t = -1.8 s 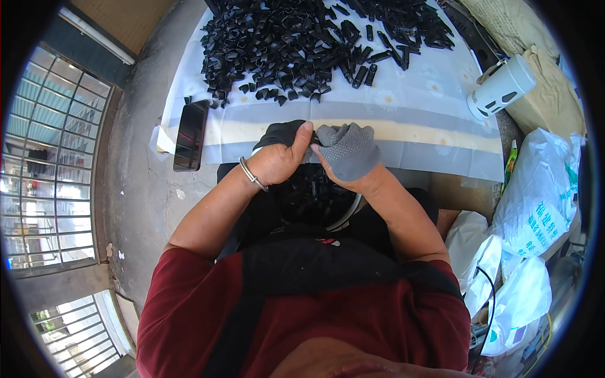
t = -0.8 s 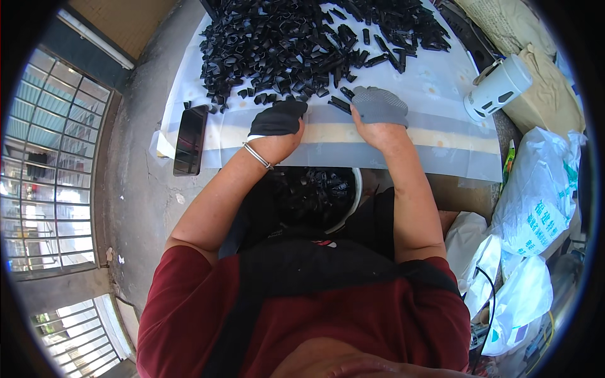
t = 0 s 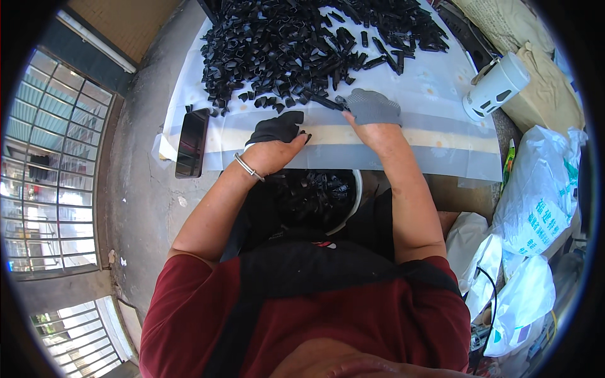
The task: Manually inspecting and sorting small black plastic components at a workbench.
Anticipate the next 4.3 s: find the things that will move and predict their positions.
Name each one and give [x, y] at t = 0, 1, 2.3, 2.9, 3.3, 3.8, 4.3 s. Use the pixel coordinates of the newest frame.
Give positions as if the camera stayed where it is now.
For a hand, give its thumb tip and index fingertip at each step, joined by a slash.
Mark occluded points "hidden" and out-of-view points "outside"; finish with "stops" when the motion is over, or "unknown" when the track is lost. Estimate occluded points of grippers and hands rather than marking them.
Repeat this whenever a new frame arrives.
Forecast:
long black plastic clip: [342, 102] [313, 138] [294, 144] hidden hidden hidden hidden
long black plastic clip: [326, 102] [326, 102] [326, 102] [329, 105] [331, 108] [308, 144] [305, 134]
small black plastic cap: [306, 137] [303, 135] [288, 139] hidden hidden hidden hidden
left hand: [304, 134]/[300, 119] [295, 123]/[305, 141] [280, 127]/[284, 148] [282, 132]/[274, 132] [277, 111]/[282, 102] [300, 156]/[311, 135] [292, 132]/[301, 141]
right hand: [348, 111]/[356, 104] [323, 149]/[325, 136] [304, 158]/[312, 149] [317, 126]/[325, 118] [330, 109]/[330, 92] [319, 152]/[314, 134] [305, 150]/[311, 133]

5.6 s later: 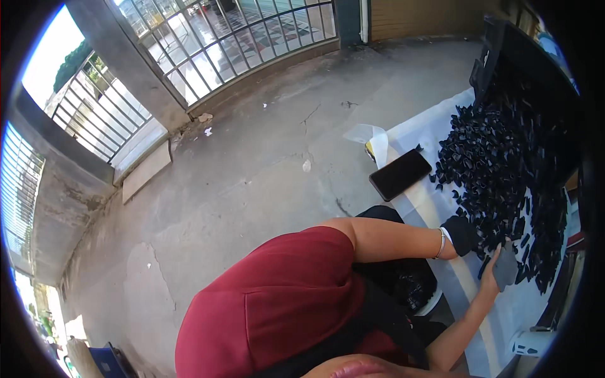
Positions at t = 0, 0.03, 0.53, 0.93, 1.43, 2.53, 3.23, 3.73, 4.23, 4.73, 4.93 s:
long black plastic clip: hidden hidden [477, 251] [465, 246] [466, 250] [440, 264] hidden hidden hidden hidden hidden
long black plastic clip: hidden hidden hidden hidden hidden [484, 266] [478, 259] [462, 267] stops
small black plastic cap: hidden hidden hidden hidden hidden hidden [463, 246] [456, 256] [461, 263] [461, 255] [460, 257]
left hand: [467, 240]/[468, 238] [466, 239]/[468, 236] [474, 247]/[452, 250] [463, 238]/[460, 239] [464, 234]/[457, 239] [447, 255]/[436, 251] [464, 241]/[468, 237] [455, 253]/[460, 244] [459, 262]/[458, 255] [466, 245]/[452, 254] [469, 251]/[453, 256]
right hand: [497, 245]/[503, 238] [499, 243]/[505, 237] [470, 253]/[475, 247] [462, 249]/[469, 241] [463, 258]/[467, 251] [447, 270]/[453, 266] [473, 273]/[480, 265] [461, 277]/[465, 268] [455, 271]/[463, 263] [460, 276]/[468, 266] [455, 276]/[464, 268]

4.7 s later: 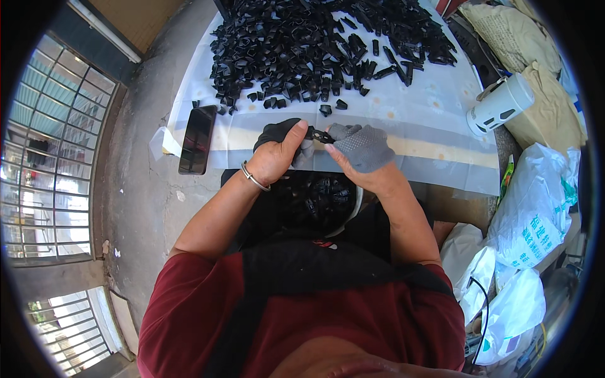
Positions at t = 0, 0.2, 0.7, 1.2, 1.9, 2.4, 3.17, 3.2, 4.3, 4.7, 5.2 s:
long black plastic clip: [321, 136] [320, 139] [309, 154] hidden hidden hidden hidden hidden hidden hidden hidden
small black plastic cap: hidden hidden hidden hidden [290, 112] [307, 134] [308, 133] [307, 133] hidden hidden hidden
small black plastic cap: hidden hidden hidden hidden hidden hidden hidden hidden [315, 121] [307, 127] [312, 137]
left hand: [301, 122]/[304, 139] [307, 124]/[305, 141] [305, 145]/[296, 154] [322, 118]/[327, 107] [290, 111]/[286, 100] [314, 131]/[318, 129] [298, 120]/[306, 141] [298, 121]/[305, 142] [313, 119]/[312, 108] [305, 127]/[300, 115] [310, 137]/[302, 123]
right hand: [330, 148]/[331, 131] [327, 153]/[332, 135] [317, 164]/[318, 153] [345, 88]/[339, 84] [348, 93]/[352, 90] [317, 144]/[324, 130] [323, 149]/[331, 139] [323, 149]/[331, 138] [364, 104]/[353, 90] [360, 113]/[356, 109] [372, 108]/[367, 102]

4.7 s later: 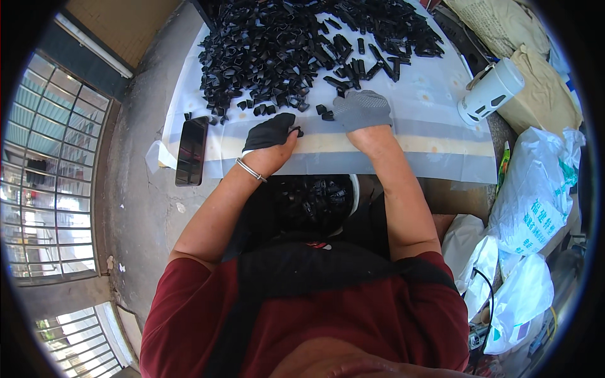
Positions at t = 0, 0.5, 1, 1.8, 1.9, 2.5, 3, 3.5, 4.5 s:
long black plastic clip: hidden [346, 87] [346, 87] [346, 87] [346, 87] [346, 87] [343, 97] [357, 104] [321, 144]
small black plastic cap: [298, 131] [304, 140] [304, 147] [305, 139] [306, 141] hidden hidden hidden hidden
small black plastic cap: hidden hidden hidden hidden hidden hidden [340, 124] [320, 129] [314, 142]
left hand: [296, 131]/[291, 120] [301, 141]/[293, 127] [304, 163]/[303, 146] [296, 126]/[299, 144] [300, 128]/[301, 145] [312, 150]/[295, 139] [338, 128]/[333, 117] [318, 131]/[310, 123] [316, 134]/[312, 143]
right hand: [350, 113]/[345, 109] [361, 107]/[356, 101] [315, 160]/[314, 143] [324, 149]/[328, 136] [319, 153]/[324, 140] [351, 127]/[358, 123] [356, 97]/[355, 95] [353, 111]/[358, 101] [323, 153]/[325, 133]

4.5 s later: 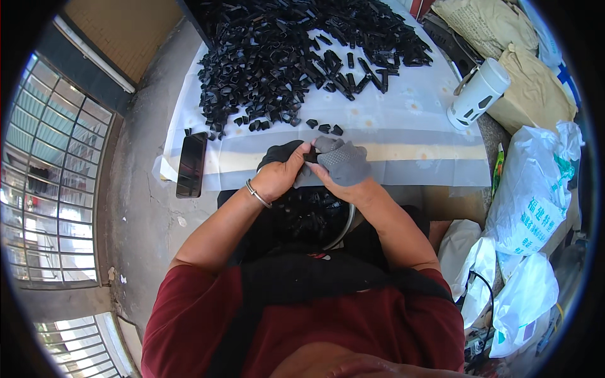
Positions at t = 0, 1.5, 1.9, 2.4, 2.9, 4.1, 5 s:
long black plastic clip: [311, 156] [298, 174] hidden hidden hidden hidden hidden
bunch of long black plastic pieces: [408, 49] [408, 49] [402, 49] [382, 53] [354, 95] [365, 103] [365, 103]
bunch of black plastic caps: hidden hidden hidden hidden [260, 91] [265, 108] [276, 105]
left hand: [307, 147]/[305, 156] [295, 160]/[285, 162] [277, 156]/[273, 152] [280, 167]/[273, 164] [282, 148]/[277, 145] [272, 101]/[271, 87] [290, 130]/[284, 113]
right hand: [315, 165]/[316, 145] [325, 162]/[331, 147] [419, 54]/[430, 52] [383, 35]/[387, 38] [342, 74]/[347, 71] [385, 129]/[386, 118] [369, 125]/[372, 116]

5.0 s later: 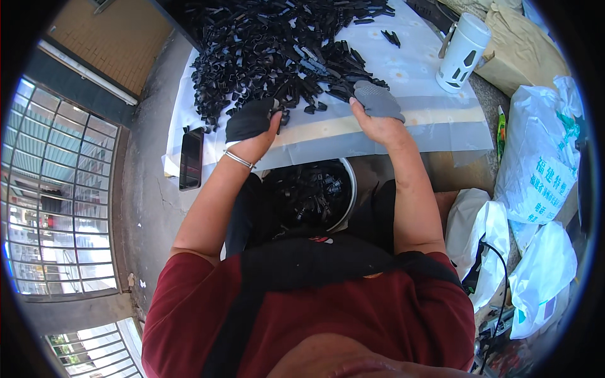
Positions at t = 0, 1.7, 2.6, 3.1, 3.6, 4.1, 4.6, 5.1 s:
bunch of black plastic caps: [260, 93] [254, 107] stops
long black plastic clip: hidden [339, 97] [339, 97] [339, 97] [334, 104] [308, 134] [306, 137] [301, 152]
small black plastic cap: hidden hidden hidden hidden [291, 125] [304, 148] [296, 137] hidden
left hand: [278, 115]/[271, 100] [305, 149]/[306, 159] [289, 134]/[295, 148] [289, 135]/[280, 138] [290, 125]/[285, 114] [297, 151]/[290, 146] [283, 130]/[299, 152] [292, 145]/[295, 143]
right hand: [354, 100]/[357, 91] [308, 152]/[312, 143] [312, 153]/[318, 142] [324, 128]/[333, 119] [349, 109]/[344, 105] [320, 138]/[319, 127] [310, 149]/[318, 140] [304, 163]/[312, 153]

